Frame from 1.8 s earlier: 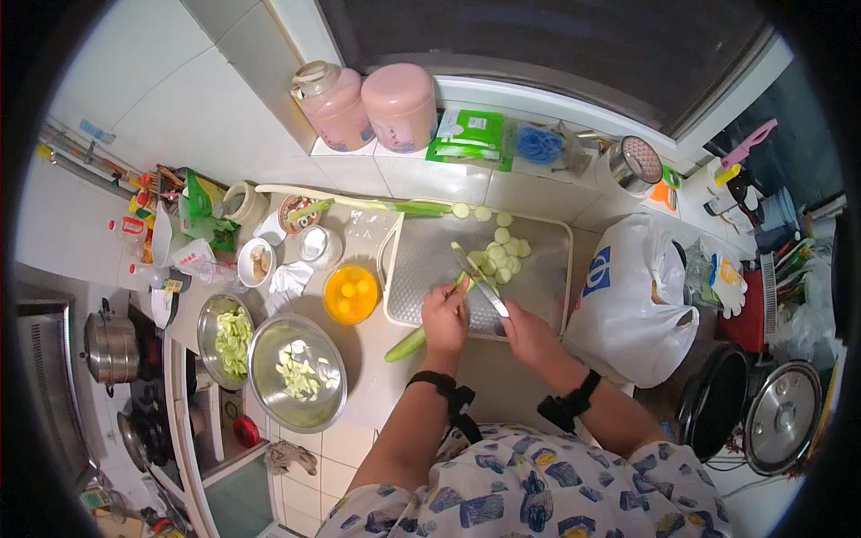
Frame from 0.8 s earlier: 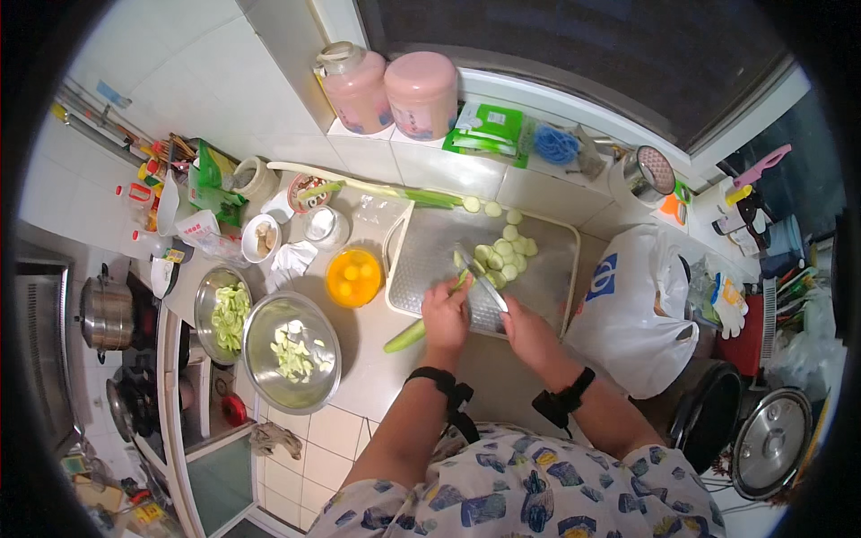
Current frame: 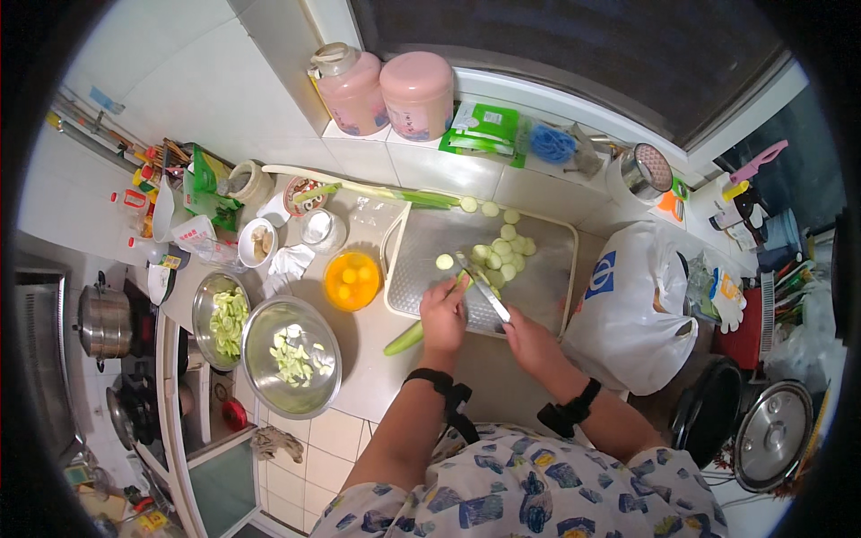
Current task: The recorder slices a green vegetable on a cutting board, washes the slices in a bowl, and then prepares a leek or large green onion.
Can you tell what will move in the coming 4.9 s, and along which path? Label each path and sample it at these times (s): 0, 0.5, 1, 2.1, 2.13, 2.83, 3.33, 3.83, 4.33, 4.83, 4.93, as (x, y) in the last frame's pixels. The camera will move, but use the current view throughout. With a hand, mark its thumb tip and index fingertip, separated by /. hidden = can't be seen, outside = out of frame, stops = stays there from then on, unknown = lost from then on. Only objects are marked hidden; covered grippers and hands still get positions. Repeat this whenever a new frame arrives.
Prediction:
steel cleaver with black handle: (487, 292) (484, 300) (481, 291) (476, 286) (477, 286) (484, 303) (476, 283) (392, 359) (491, 307) (549, 280) (535, 274)
long peeled green gourd: (422, 327) (418, 329) (421, 328) (423, 324) (423, 324) (420, 326) (407, 308) (399, 292) stops
left hand: (456, 300)/(466, 278) (453, 305)/(463, 282) (455, 302)/(464, 282) (453, 305)/(462, 282) (453, 304)/(462, 281) (449, 303)/(455, 283) (422, 288)/(424, 264) (391, 352)/(383, 317) (359, 332)/(339, 305) (484, 282)/(445, 236) (494, 277)/(460, 229)
right hand: (508, 328)/(507, 311) (505, 329)/(505, 311) (503, 330)/(504, 313) (497, 327)/(499, 315) (496, 325)/(498, 313) (505, 340)/(508, 321) (497, 329)/(503, 314) (416, 376)/(419, 357) (502, 341)/(503, 336) (547, 309)/(545, 315) (536, 302)/(537, 306)

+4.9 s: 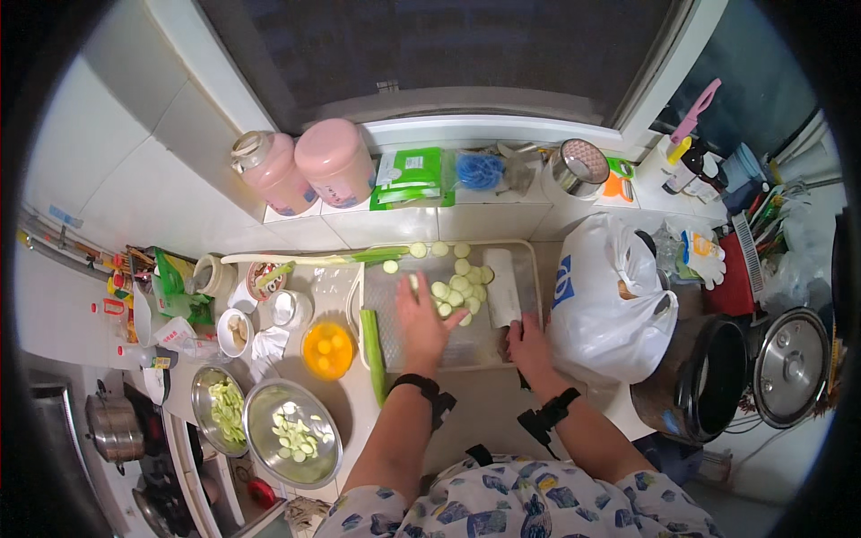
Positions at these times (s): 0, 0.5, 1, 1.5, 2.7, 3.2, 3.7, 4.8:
steel cleaver with black handle: (504, 296) (475, 315) (309, 429) (317, 412) (470, 298) (470, 299) (471, 296) (550, 310)
pile of green gourd slices: (460, 291) (452, 286) (281, 425) (291, 427) (298, 433) stops
small handful of green gourd slices: (440, 249) (440, 249) (440, 249) (440, 249) (438, 251) (415, 259) (449, 278) hidden
left hand: (464, 312)/(418, 275) (469, 290)/(450, 269) (288, 413)/(274, 408) (302, 408)/(280, 401) (453, 262)/(440, 245) (418, 269)/(410, 251) (450, 279)/(444, 262) (444, 361)/(441, 356)
right hand: (513, 323)/(515, 326) (483, 339)/(480, 334) (345, 446)/(346, 436) (359, 429)/(361, 423) (475, 325)/(479, 316) (490, 334)/(498, 330) (483, 325)/(487, 321) (559, 339)/(559, 345)

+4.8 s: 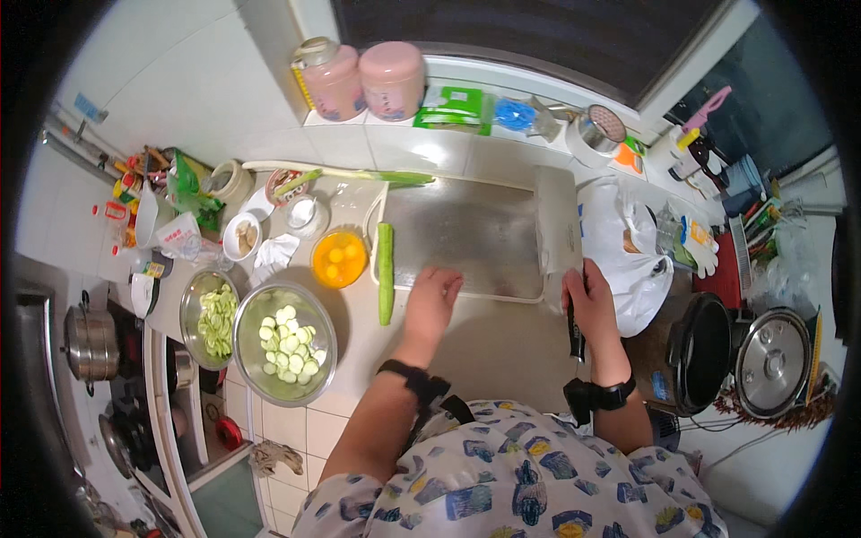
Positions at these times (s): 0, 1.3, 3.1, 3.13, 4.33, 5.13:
steel cleaver with black handle: (560, 245) (475, 262) (470, 266) (469, 264) (466, 254) (465, 263)
long peeled green gourd: (385, 273) (424, 281) stops
left hand: (450, 284)/(448, 279) (448, 267)/(454, 245) (450, 263)/(449, 248) (450, 264)/(449, 249) (445, 264)/(450, 247) (443, 275)/(450, 251)
right hand: (565, 272)/(564, 280) (504, 292)/(501, 274) (492, 292)/(491, 280) (492, 293)/(491, 282) (487, 280)/(486, 264) (488, 291)/(487, 280)

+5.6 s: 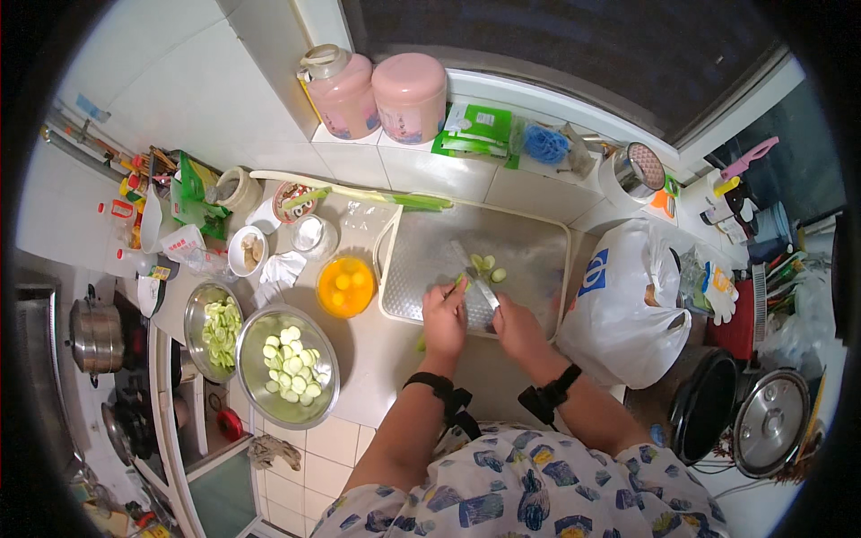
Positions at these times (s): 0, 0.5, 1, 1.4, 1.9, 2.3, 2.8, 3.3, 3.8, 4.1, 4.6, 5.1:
steel cleaver with black handle: (480, 284) (479, 294) (477, 291) (472, 284) (477, 297) (473, 292) (473, 280) (476, 287) (476, 290) (475, 286) (478, 302) (473, 286)
long peeled green gourd: (441, 313) (443, 309) (448, 299) (449, 294) (450, 291) stops

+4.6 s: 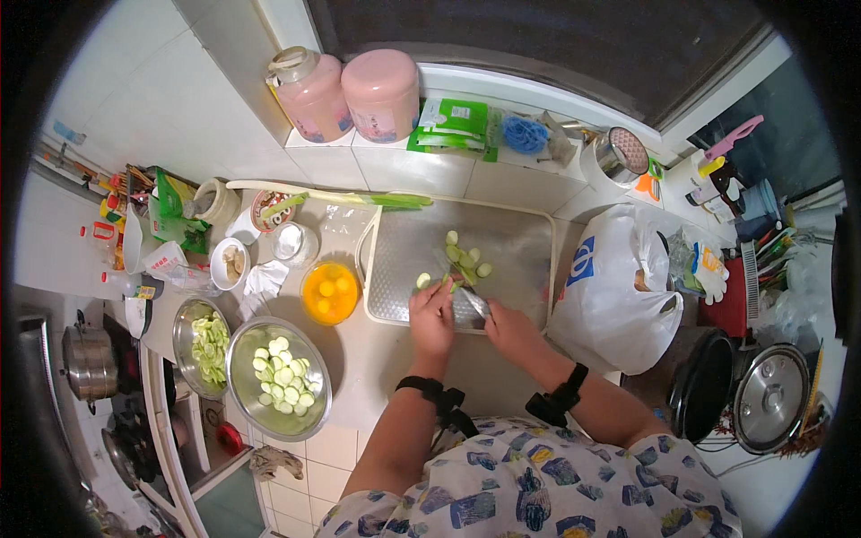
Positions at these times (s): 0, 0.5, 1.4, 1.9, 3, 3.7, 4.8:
steel cleaver with black handle: (470, 297) (463, 282) (465, 290) (460, 276) (464, 289) stops

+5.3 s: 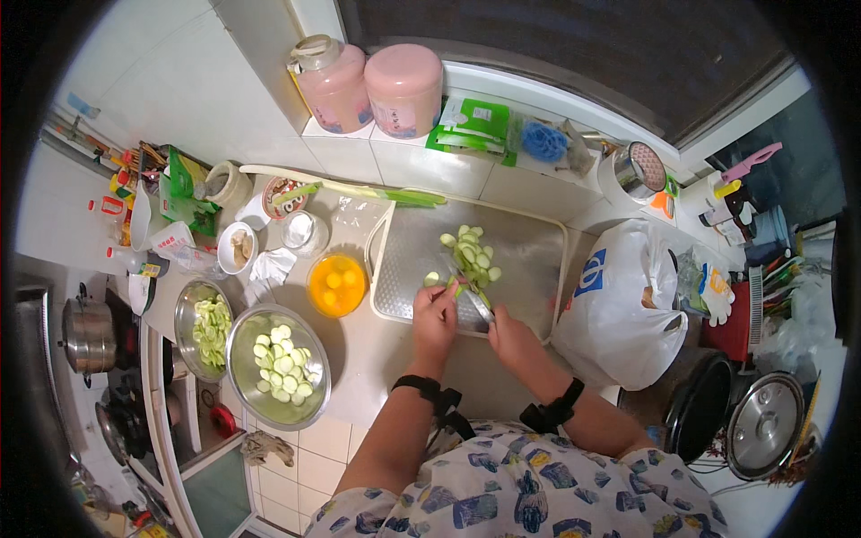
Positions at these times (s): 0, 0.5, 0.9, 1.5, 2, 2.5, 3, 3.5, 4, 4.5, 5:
steel cleaver with black handle: (472, 296) (462, 282) (465, 280) (470, 300) (465, 287) (466, 298) (469, 295) (463, 277) (465, 297) stops
right hand: (489, 327)/(495, 317) (482, 318)/(488, 308) (475, 312)/(484, 303) (485, 329)/(492, 313) (479, 315)/(486, 305) (481, 322)/(489, 312) (480, 319)/(487, 311) (479, 315)/(487, 302) (480, 326)/(487, 319) (479, 327)/(485, 318) (476, 320)/(485, 314)

